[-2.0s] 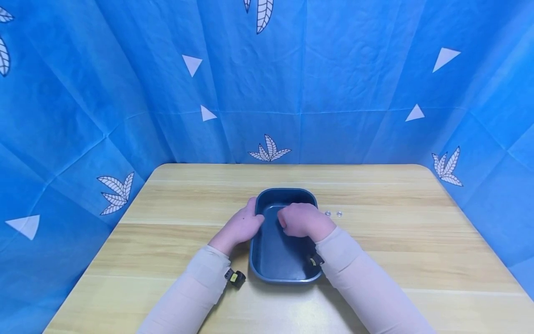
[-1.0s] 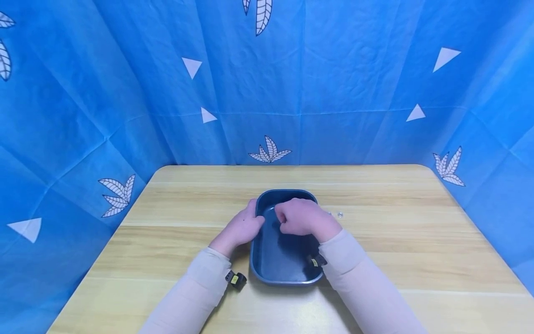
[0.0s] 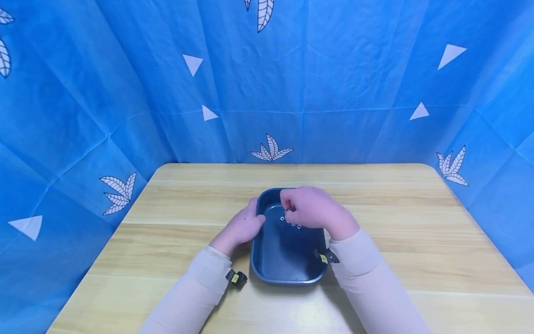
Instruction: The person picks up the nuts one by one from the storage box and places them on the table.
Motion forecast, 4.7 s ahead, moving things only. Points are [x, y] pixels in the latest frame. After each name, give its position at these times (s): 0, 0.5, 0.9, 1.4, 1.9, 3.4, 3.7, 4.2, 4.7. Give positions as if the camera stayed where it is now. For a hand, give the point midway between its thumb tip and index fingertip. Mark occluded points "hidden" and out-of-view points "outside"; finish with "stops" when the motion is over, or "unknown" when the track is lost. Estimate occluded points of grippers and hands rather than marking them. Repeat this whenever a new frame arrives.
small silver hex nut: hidden [297, 205] [308, 201] [321, 197] [331, 192] [350, 205] [350, 208] stops
right hand: [288, 213] [298, 207] [310, 202] [323, 198] [332, 194] [351, 206] [351, 210] stops

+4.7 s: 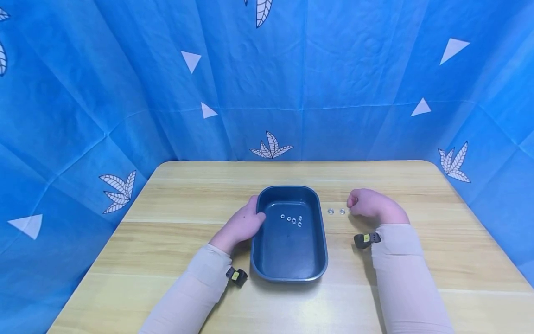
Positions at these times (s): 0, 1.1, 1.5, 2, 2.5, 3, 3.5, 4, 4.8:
right hand: [349, 211] [346, 198] [343, 194] [333, 191] [325, 192] [305, 197] [288, 194] [278, 198] [276, 209]

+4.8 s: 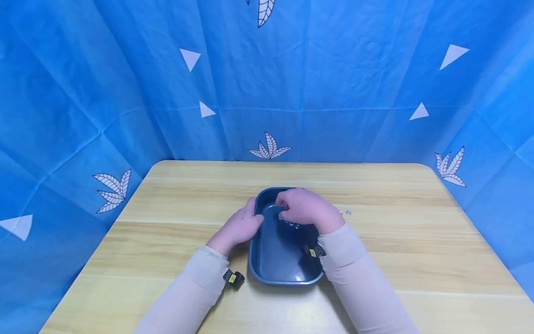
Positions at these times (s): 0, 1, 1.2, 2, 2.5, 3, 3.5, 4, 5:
small silver hex nut: [280, 219] [280, 219] [280, 219] [284, 225] hidden hidden hidden [281, 222] [287, 209]
right hand: [275, 211] [277, 221] [278, 223] [284, 226] [288, 229] [289, 231] [289, 230] [282, 224] [288, 212]

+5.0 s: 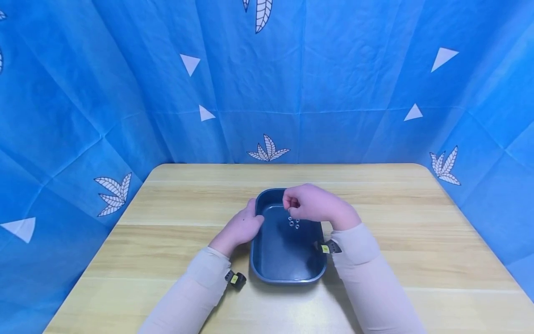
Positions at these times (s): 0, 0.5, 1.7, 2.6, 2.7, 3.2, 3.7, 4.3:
small silver hex nut: [286, 209] [304, 200] [352, 199] [353, 205] [354, 206] [354, 210] stops
right hand: [287, 211] [304, 200] [350, 199] [353, 205] [353, 206] [354, 210] [351, 209] [350, 204]

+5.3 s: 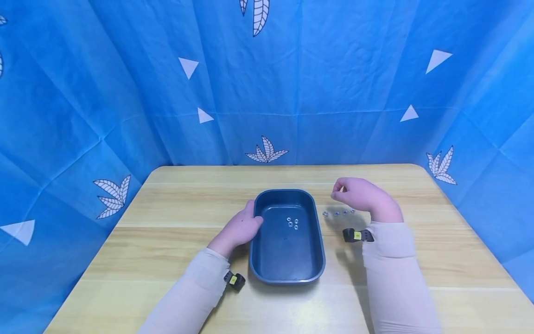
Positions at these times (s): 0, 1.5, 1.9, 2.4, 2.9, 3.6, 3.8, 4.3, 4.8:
right hand: [332, 196] [299, 201] [288, 204] [278, 213] [280, 227] [286, 229] stops

